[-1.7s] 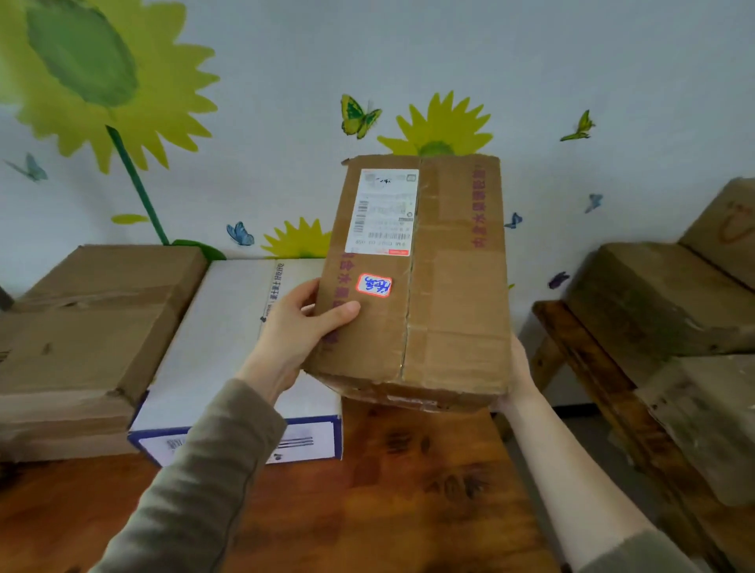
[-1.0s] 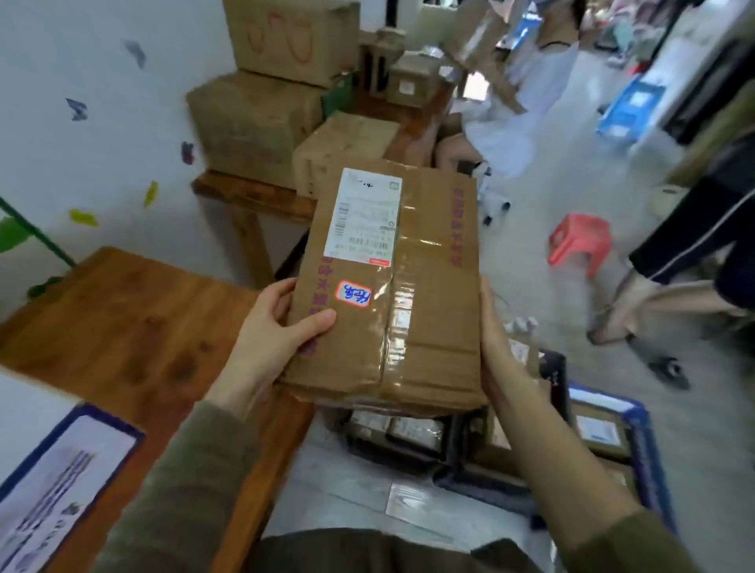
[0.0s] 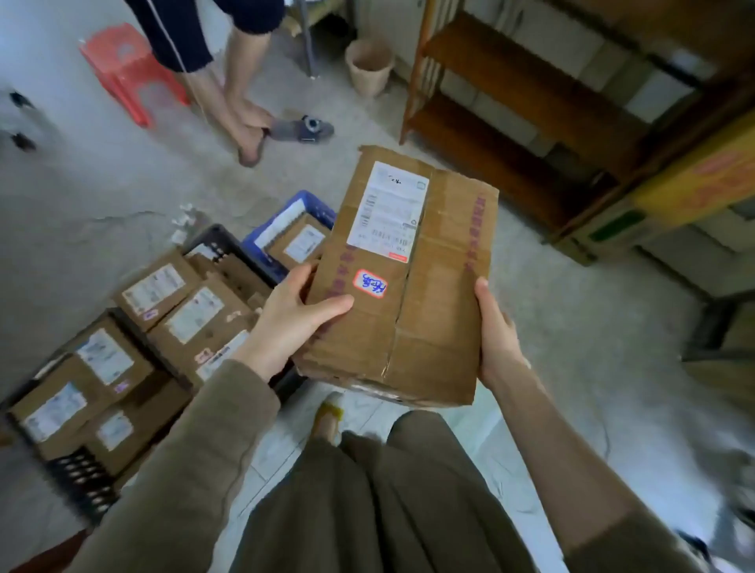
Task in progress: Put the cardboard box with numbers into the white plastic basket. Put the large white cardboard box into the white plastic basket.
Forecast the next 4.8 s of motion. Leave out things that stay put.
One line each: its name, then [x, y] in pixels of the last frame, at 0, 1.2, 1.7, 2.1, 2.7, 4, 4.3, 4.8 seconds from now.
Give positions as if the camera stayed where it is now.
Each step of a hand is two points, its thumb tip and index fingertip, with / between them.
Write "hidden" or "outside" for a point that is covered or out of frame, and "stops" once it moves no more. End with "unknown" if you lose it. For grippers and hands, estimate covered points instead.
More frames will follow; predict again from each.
brown cardboard box with purple print: [401, 278] [423, 317] [416, 317] [412, 321] [409, 326] [391, 333] [391, 333] hidden
left hand: [353, 294]/[341, 266] [395, 318]/[389, 307] [387, 318]/[386, 307] [384, 322]/[383, 310] [380, 332]/[376, 310] [306, 284]/[285, 278] [171, 323]/[132, 321] outside
right hand: [475, 277]/[461, 295] [453, 339]/[447, 341] [438, 338]/[430, 338] [433, 342]/[425, 341] [426, 344]/[437, 341] [345, 250]/[356, 272] [206, 248]/[221, 260] outside

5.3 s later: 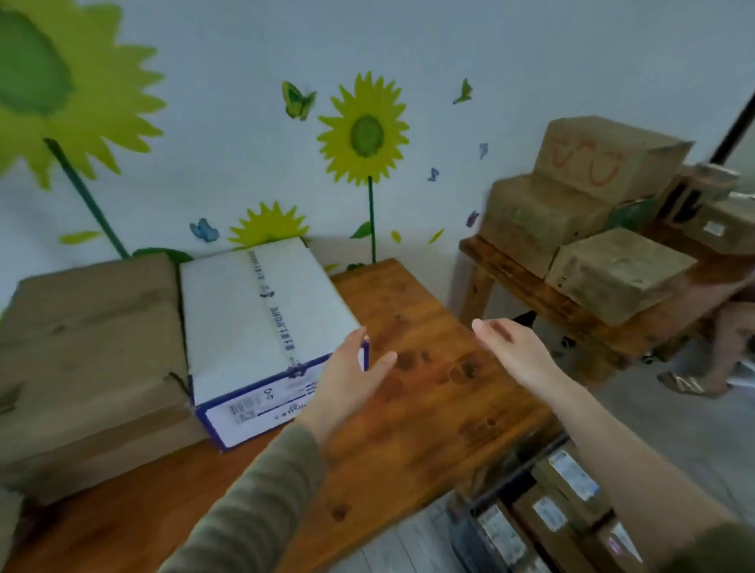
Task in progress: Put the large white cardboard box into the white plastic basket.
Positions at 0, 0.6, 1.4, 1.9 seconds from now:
large white cardboard box with blue edges: [269, 337] [277, 335] [296, 316] [317, 296]
left hand: [393, 349]/[362, 321] [236, 369]/[198, 369] [248, 305]/[244, 312] [347, 263]/[331, 247]
right hand: [473, 318]/[476, 323] [330, 317]/[336, 308] [361, 315]/[362, 306] [347, 227]/[347, 242]

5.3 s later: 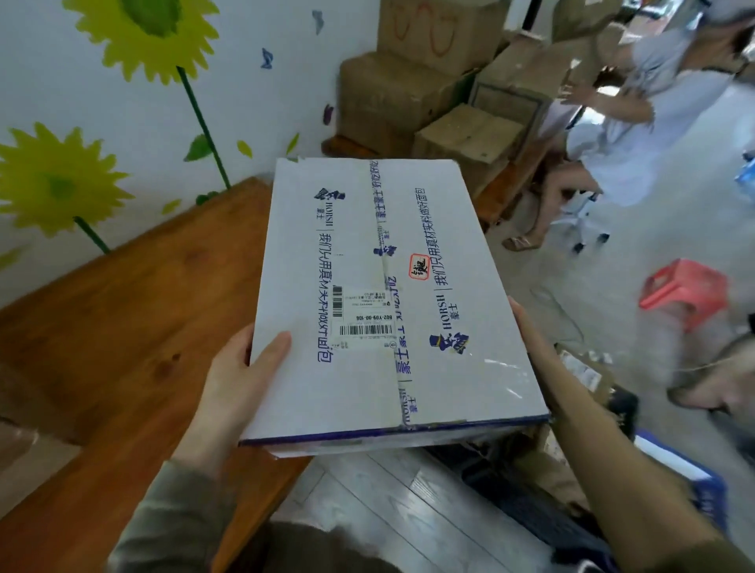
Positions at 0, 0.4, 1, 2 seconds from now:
large white cardboard box with blue edges: [383, 305] [586, 412] outside outside
left hand: [286, 327]/[284, 322] [470, 417]/[462, 404] [675, 502]/[665, 488] outside

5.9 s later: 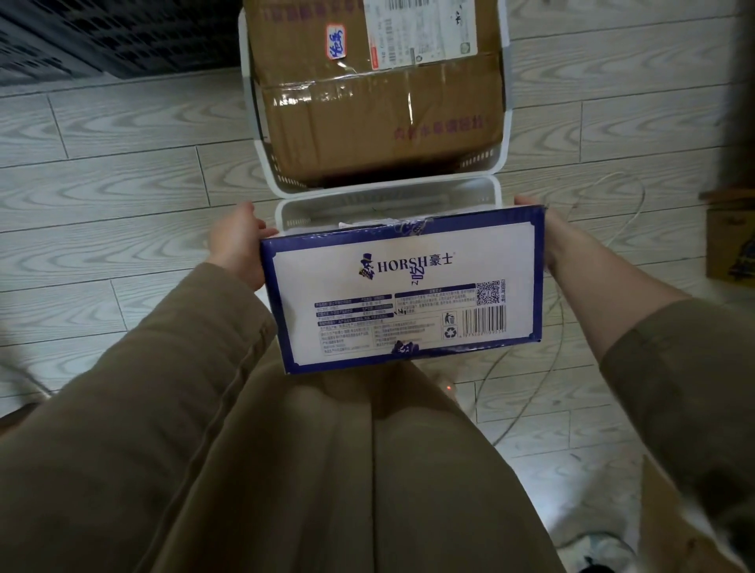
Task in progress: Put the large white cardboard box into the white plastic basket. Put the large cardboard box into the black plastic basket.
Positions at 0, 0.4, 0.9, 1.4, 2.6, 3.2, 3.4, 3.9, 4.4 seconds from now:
large white cardboard box with blue edges: [403, 287] [402, 279] [402, 275] [393, 306] hidden hidden hidden hidden hidden
left hand: [253, 208]/[271, 225] [369, 269]/[322, 207] [384, 283]/[345, 226] [307, 286]/[264, 212] unknown
right hand: [508, 198]/[502, 214] [470, 238]/[491, 193] [426, 250]/[438, 204] [410, 250]/[418, 214] unknown

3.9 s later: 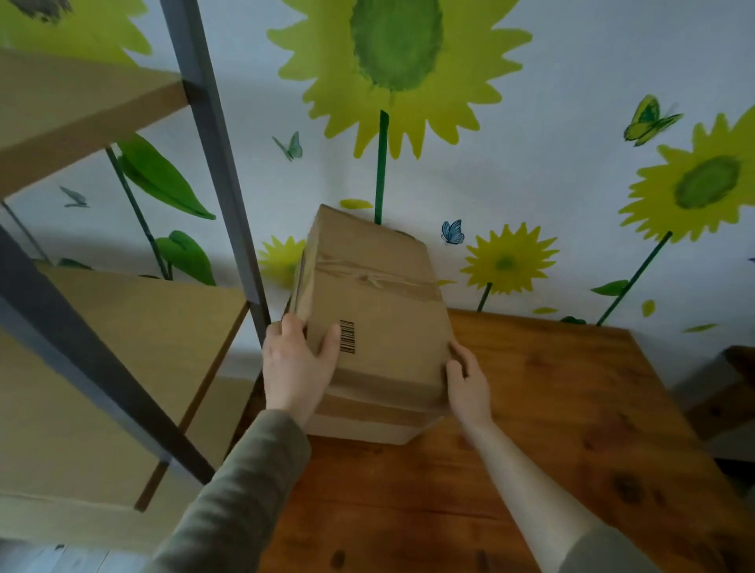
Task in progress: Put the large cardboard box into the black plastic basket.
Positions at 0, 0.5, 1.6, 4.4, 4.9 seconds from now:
large brown taped cardboard box: [372, 325] [395, 312] [505, 355] outside hidden
left hand: [338, 325]/[309, 328] [500, 352]/[456, 332] [562, 367]/[531, 339] outside unknown
right hand: [452, 356]/[451, 338] [511, 296]/[498, 309] [619, 373]/[588, 374] unknown

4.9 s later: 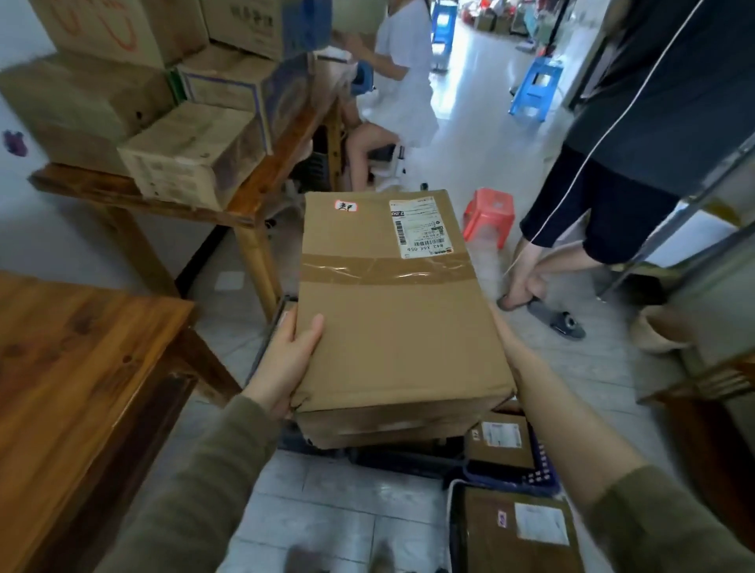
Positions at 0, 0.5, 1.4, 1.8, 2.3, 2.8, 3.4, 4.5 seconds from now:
large brown taped cardboard box: [395, 313] [489, 313] [537, 372] [533, 391] [514, 393] [507, 388] stops
left hand: [322, 310]/[318, 296] [437, 292]/[431, 284] [509, 375]/[499, 376] [505, 399]/[498, 397] [491, 404]/[483, 404] [480, 404]/[476, 401] [486, 408]/[482, 378] [487, 395]/[480, 372]

